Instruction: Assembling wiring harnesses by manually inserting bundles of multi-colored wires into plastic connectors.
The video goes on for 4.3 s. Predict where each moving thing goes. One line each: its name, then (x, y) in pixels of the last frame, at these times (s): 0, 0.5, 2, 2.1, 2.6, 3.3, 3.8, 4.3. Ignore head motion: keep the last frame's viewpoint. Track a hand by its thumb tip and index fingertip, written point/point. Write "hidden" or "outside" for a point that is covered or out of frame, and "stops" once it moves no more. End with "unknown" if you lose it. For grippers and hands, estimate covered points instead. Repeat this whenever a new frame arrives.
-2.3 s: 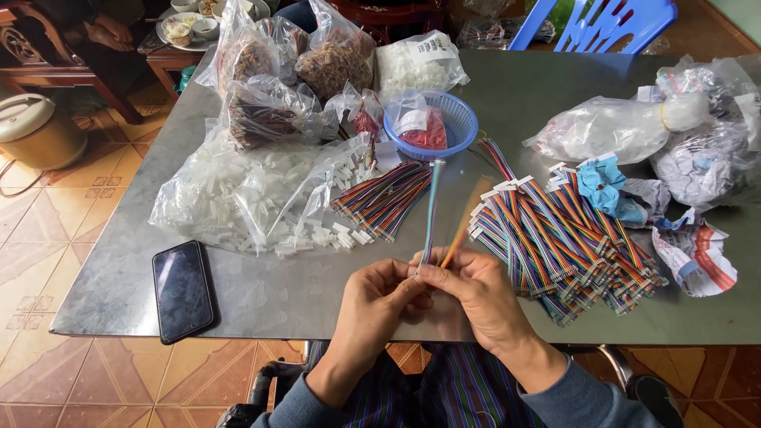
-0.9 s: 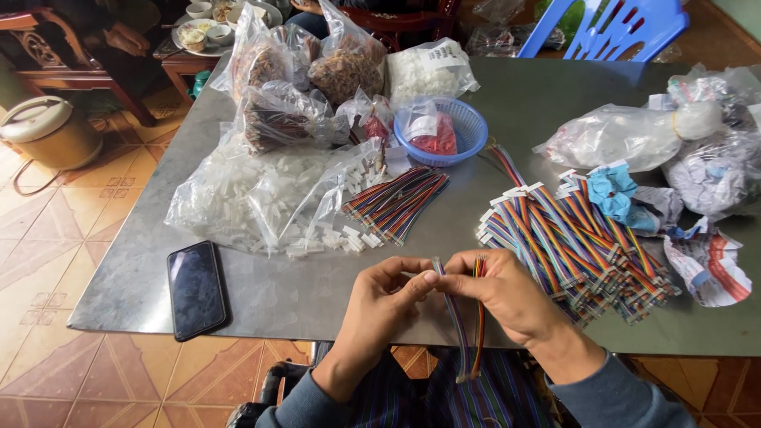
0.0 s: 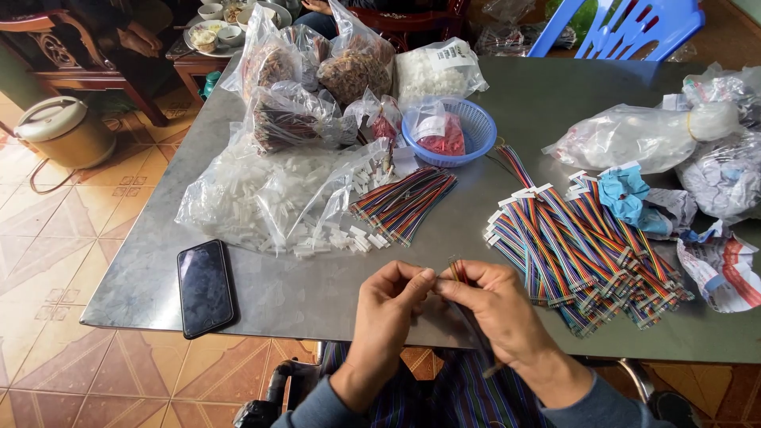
rainbow ribbon cable: (468, 316) (490, 306) (462, 268) (463, 268) (463, 269) (493, 309) (485, 297) (466, 271)
white plastic connector: hidden (394, 261) (431, 260) stops
left hand: (431, 273)/(429, 286) (398, 270)/(397, 258) (424, 261)/(434, 249) (426, 261)/(434, 250) (428, 264)/(435, 253) (430, 280)/(435, 259) stops

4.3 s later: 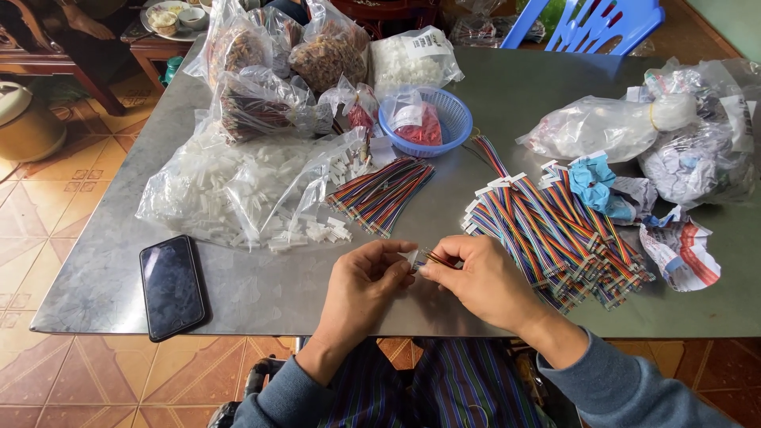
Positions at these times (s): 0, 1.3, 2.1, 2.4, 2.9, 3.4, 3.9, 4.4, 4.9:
rainbow ribbon cable: (445, 262) (459, 284) (467, 298) (471, 309) (458, 335) (462, 340) (451, 282) (464, 262) (445, 253)
white plastic connector: (413, 257) (428, 285) (428, 285) (428, 285) (428, 285) (428, 285) (420, 274) (411, 263) (402, 252)
left hand: (408, 268)/(414, 248) (453, 326)/(450, 340) (464, 349)/(452, 369) (443, 303)/(436, 305) (426, 290)/(426, 294) (434, 297)/(424, 302) (425, 273)/(421, 286) (434, 288)/(430, 288) (405, 258)/(405, 244)
right hand: (424, 270)/(431, 281) (467, 241)/(461, 242) (449, 265)/(450, 268) (441, 278)/(445, 295) (425, 304)/(447, 320) (425, 310)/(451, 325) (425, 285)/(434, 301) (449, 268)/(462, 284) (432, 266)/(434, 273)

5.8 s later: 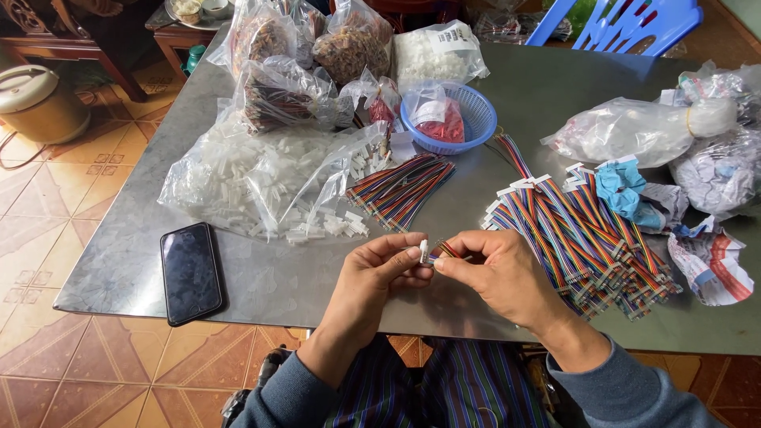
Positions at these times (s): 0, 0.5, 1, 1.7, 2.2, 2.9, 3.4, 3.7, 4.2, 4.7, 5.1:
rainbow ribbon cable: (454, 253) (455, 256) (455, 261) (450, 262) (448, 258) (450, 257) (446, 261) (446, 263) (480, 247) (446, 224) (449, 227)
white plastic connector: (423, 250) (429, 254) (427, 256) (429, 257) (428, 255) (425, 252) (429, 249) (433, 251) (485, 180) (436, 156) (460, 165)
left hand: (419, 249)/(425, 239) (425, 255)/(428, 242) (423, 268)/(427, 247) (426, 268)/(429, 246) (423, 267)/(429, 247) (422, 262)/(427, 244) (429, 254)/(433, 268) (430, 254)/(429, 274) (488, 321)/(470, 307) (447, 280)/(435, 299) (448, 286)/(437, 302)
right hand: (437, 267)/(437, 274) (443, 265)/(453, 279) (440, 274)/(449, 283) (433, 276)/(441, 284) (434, 269)/(437, 271) (438, 262)/(436, 275) (433, 263)/(436, 281) (433, 269)/(431, 282) (483, 196)/(475, 198) (441, 277)/(441, 276) (441, 278)/(442, 279)

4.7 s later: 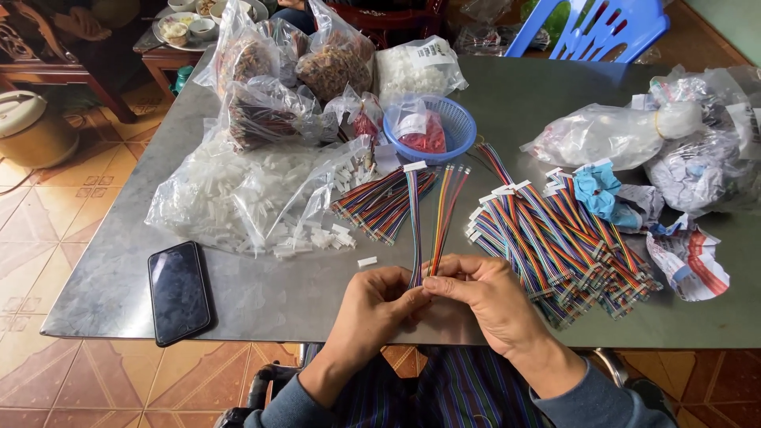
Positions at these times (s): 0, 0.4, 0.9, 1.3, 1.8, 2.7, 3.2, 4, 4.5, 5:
rainbow ribbon cable: (428, 232) (431, 235) (443, 251) (447, 259) (454, 330) (461, 310) (458, 305) (459, 309) (434, 285) (436, 283)
white plastic connector: (415, 166) (439, 174) (441, 185) (451, 197) (398, 287) (403, 271) (406, 263) stops
left hand: (430, 287)/(420, 307) (432, 293)/(421, 309) (440, 311)/(432, 319) (443, 321)/(412, 331) (428, 279)/(420, 278) (408, 288)/(415, 278) (401, 260)/(406, 254) (405, 259)/(410, 254) (413, 269)/(413, 256) (409, 270)/(408, 257)
right hand: (425, 285)/(426, 284) (426, 285)/(427, 286) (451, 241)/(452, 239) (454, 214)/(453, 217) (420, 289)/(432, 299) (437, 270)/(437, 276) (421, 267)/(421, 269) (420, 270)/(421, 272) (426, 267)/(425, 278) (426, 263)/(426, 278)

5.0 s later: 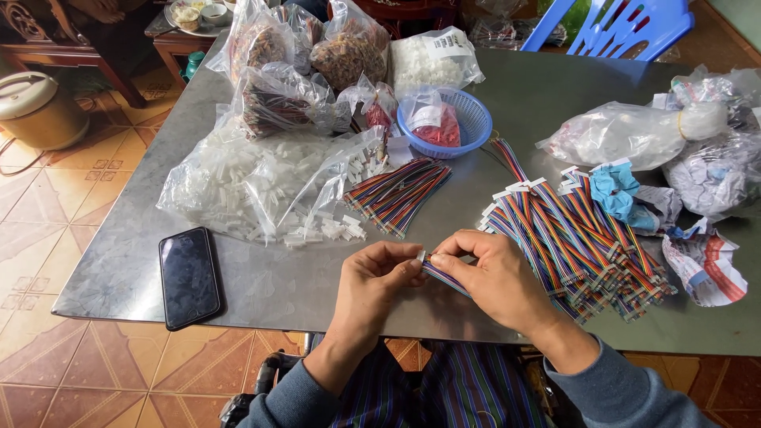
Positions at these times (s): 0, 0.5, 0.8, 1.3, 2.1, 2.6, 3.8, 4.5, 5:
rainbow ribbon cable: (447, 278) (442, 274) (452, 281) (459, 287) (442, 272) (435, 277) (458, 302) (526, 264) hidden
left hand: (420, 264)/(420, 251) (415, 262)/(415, 249) (418, 264)/(418, 250) (417, 263)/(417, 251) (419, 264)/(421, 250) (424, 259)/(426, 268) (407, 250)/(401, 277) (393, 225)/(393, 222) (432, 262)/(417, 242)
right hand: (439, 258)/(438, 273) (438, 267)/(439, 273) (438, 266)/(435, 269) (433, 269)/(430, 272) (434, 263)/(428, 269) (430, 266)/(428, 277) (440, 291)/(448, 309) (541, 281)/(532, 272) (488, 283)/(477, 287)

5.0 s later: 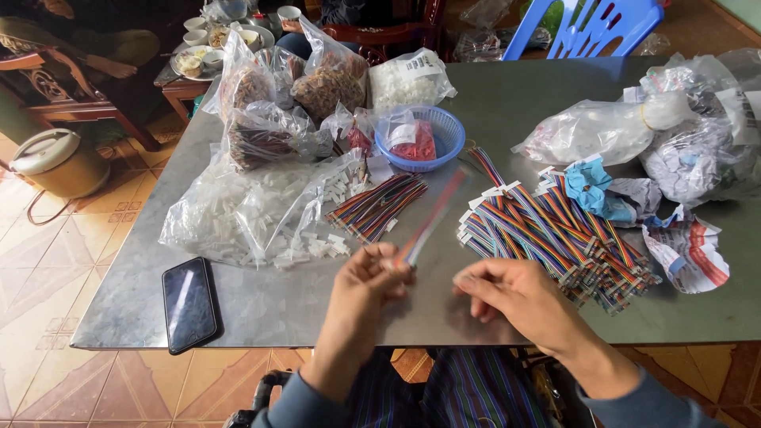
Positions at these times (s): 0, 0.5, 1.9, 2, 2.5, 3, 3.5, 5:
rainbow ribbon cable: (426, 228) (418, 235) (432, 252) (436, 255) (454, 288) (439, 328) (447, 329) (452, 291)
left hand: (409, 271)/(394, 253) (405, 285)/(406, 295) (415, 300)/(412, 314) (420, 307)/(417, 318) (434, 322)/(427, 329) (408, 281)/(396, 297) (410, 280)/(405, 290) (367, 268)/(370, 260)
right hand: (462, 287)/(455, 292) (425, 236)/(415, 264) (412, 272)/(419, 271) (418, 264)/(424, 262) (441, 247)/(440, 249) (401, 296)/(407, 306) (405, 296)/(425, 307) (417, 271)/(418, 275)

